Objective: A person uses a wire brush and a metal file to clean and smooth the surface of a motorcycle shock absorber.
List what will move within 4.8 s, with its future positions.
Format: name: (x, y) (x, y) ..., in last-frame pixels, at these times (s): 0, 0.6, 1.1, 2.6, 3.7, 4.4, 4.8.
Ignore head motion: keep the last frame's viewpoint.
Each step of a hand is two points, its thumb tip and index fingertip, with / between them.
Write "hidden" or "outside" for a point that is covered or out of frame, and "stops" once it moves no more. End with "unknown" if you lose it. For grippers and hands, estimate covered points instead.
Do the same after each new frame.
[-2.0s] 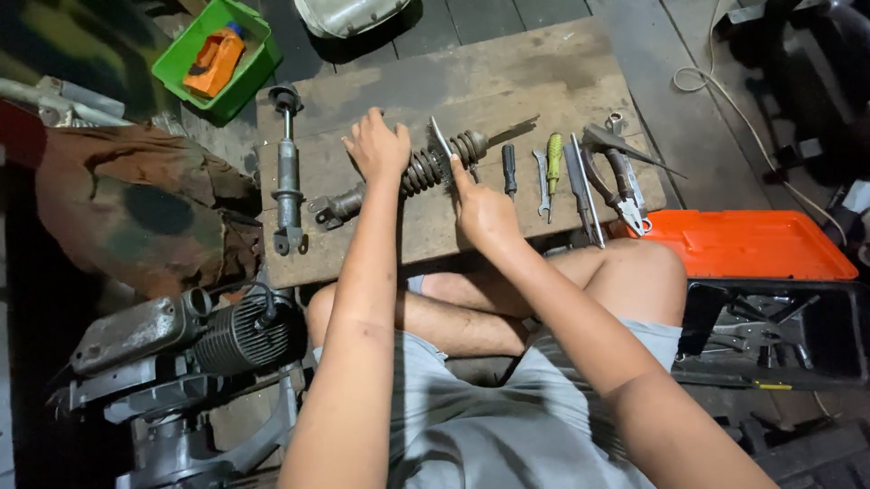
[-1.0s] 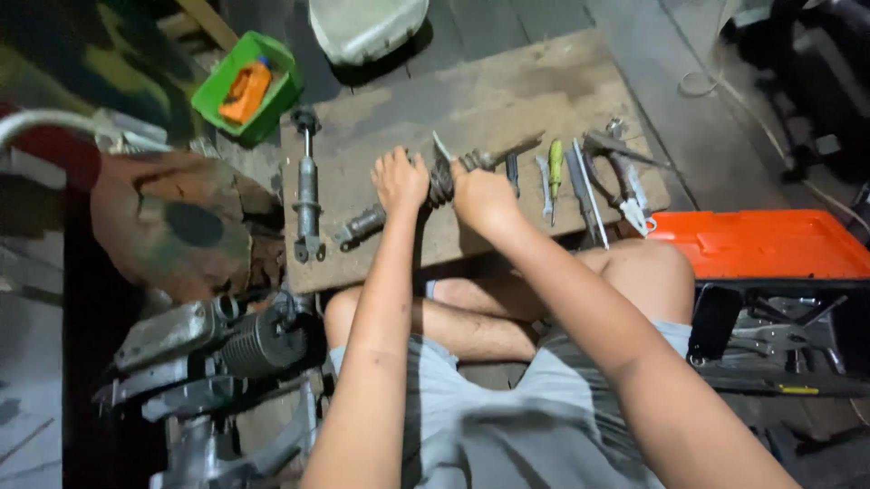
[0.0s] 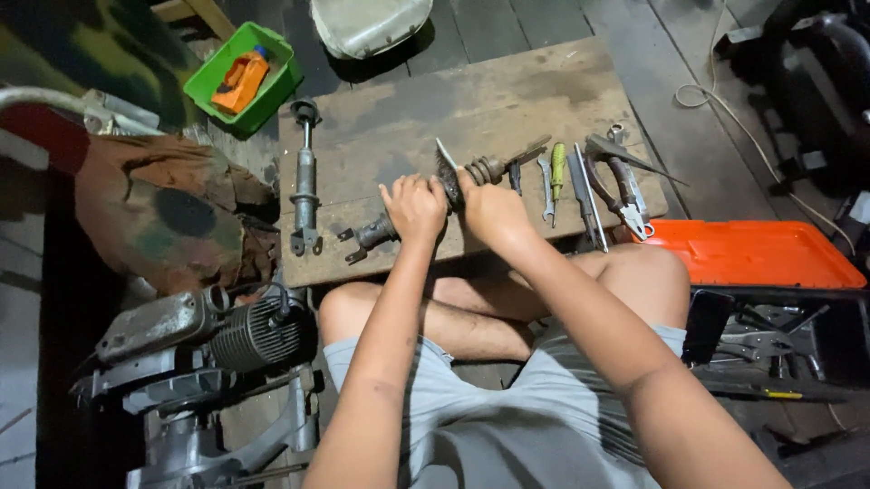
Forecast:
wire brush: (450, 166) (475, 196) (474, 204) (477, 193) (501, 165) (482, 201) (452, 163)
left hand: (432, 177)/(428, 185) (435, 176)/(431, 179) (440, 174)/(437, 177) (441, 170)/(433, 167) (437, 169)/(429, 162) (416, 143)/(414, 149) (413, 134)/(400, 125)
right hand: (480, 200)/(466, 174) (495, 239)/(489, 201) (498, 251)/(491, 217) (502, 242)/(493, 201) (516, 219)/(513, 173) (501, 250)/(495, 211) (473, 213)/(468, 169)

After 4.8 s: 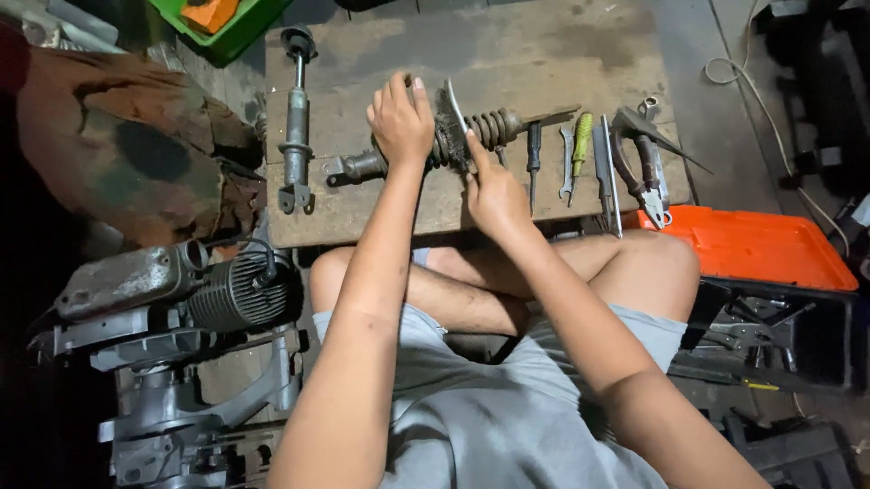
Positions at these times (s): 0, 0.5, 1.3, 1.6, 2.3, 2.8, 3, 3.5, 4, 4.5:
shock absorber with coil spring: (446, 144) (437, 142) (438, 134) (429, 122) (427, 120) (427, 141) (423, 144) (429, 156) stops
wire brush: (458, 122) (502, 118) (487, 113) (478, 90) (498, 107) (481, 141) (485, 153) stops
left hand: (417, 85)/(403, 73) (413, 78)/(396, 77) (411, 57)/(391, 51) (443, 74)/(431, 82) (434, 84)/(425, 96) (437, 105)/(427, 120) (429, 112)/(419, 128) (432, 123)/(424, 141) stops
right hand: (476, 180)/(476, 131) (513, 176)/(518, 128) (498, 169)/(501, 124) (493, 147)/(494, 97) (514, 168)/(514, 118) (501, 194)/(492, 153) (508, 199)/(496, 163) (502, 203)/(493, 162) (495, 204)/(490, 164) (495, 204)/(491, 165)

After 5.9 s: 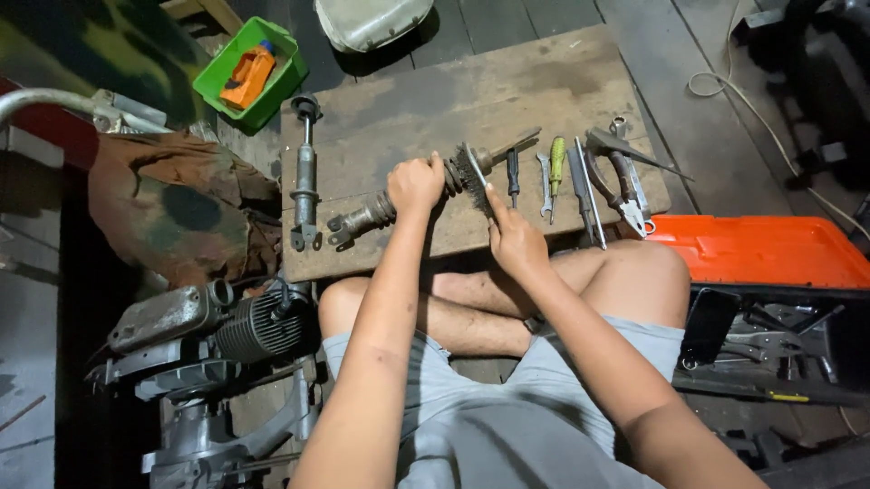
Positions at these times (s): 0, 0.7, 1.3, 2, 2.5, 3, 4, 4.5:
wire brush: (476, 177) (474, 175) (461, 155) (465, 162) (462, 147) (474, 153) (470, 172) (458, 144)
left hand: (433, 156)/(427, 175) (435, 157)/(429, 174) (429, 156)/(425, 173) (430, 155)/(425, 174) (430, 153)/(429, 172) (431, 152)/(424, 157) stops
right hand: (494, 224)/(488, 188) (496, 224)/(486, 186) (486, 205)/(475, 166) (487, 206)/(478, 168) (482, 194)/(475, 158) (495, 203)/(486, 164) (489, 222)/(481, 182) (482, 186)/(473, 151)

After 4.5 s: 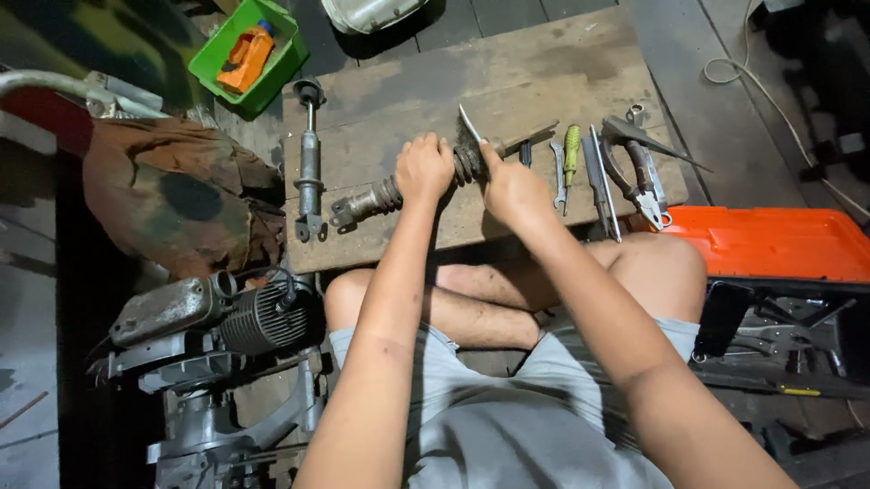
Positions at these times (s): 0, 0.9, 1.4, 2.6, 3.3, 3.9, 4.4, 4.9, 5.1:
wire brush: (472, 136) (468, 142) (479, 150) (484, 161) (486, 159) (486, 162) (490, 168) (488, 167) (497, 177)
right hand: (496, 179)/(487, 143) (493, 185)/(481, 151) (506, 201)/(495, 161) (506, 212)/(496, 169) (505, 212)/(499, 170) (506, 214)/(499, 173) (501, 223)/(505, 179) (496, 225)/(501, 178) (505, 230)/(511, 185)

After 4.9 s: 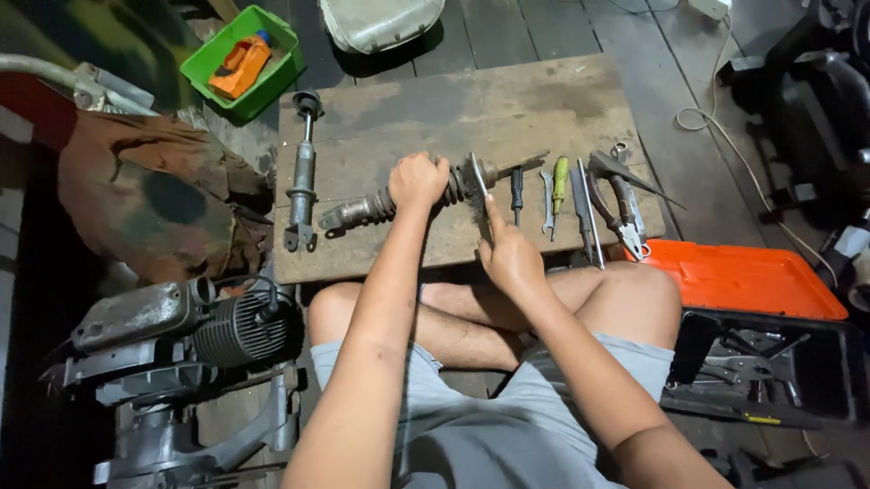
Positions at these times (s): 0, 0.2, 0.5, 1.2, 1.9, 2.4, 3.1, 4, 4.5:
wire brush: (478, 189) (486, 198) (482, 173) (480, 168) (485, 192) (485, 193) (486, 194) (487, 189) (473, 179)
right hand: (484, 245)/(491, 200) (492, 250)/(499, 207) (496, 223)/(495, 185) (492, 217)/(491, 179) (502, 245)/(500, 201) (499, 246)/(499, 203) (499, 247)/(500, 207) (500, 239)/(500, 198) (493, 231)/(486, 191)

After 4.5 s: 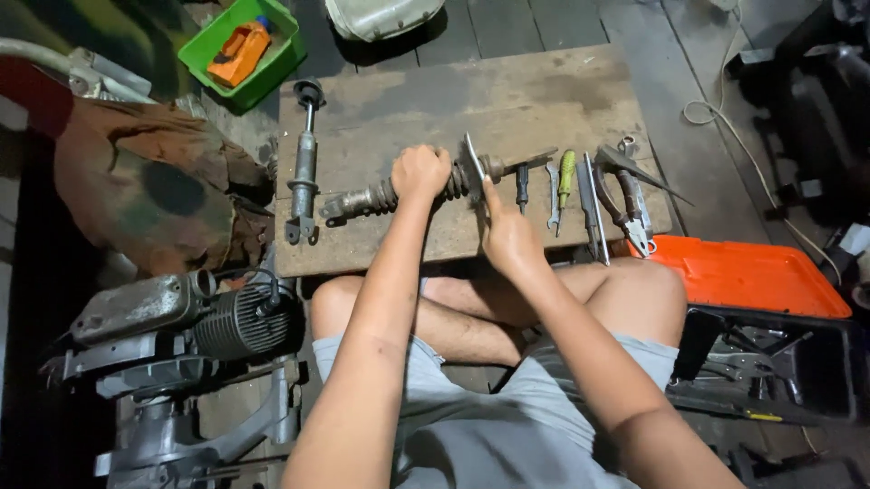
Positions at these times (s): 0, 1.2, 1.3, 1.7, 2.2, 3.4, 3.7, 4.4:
wire brush: (476, 168) (481, 187) stops
right hand: (495, 222)/(489, 181) (499, 238)/(496, 199) stops

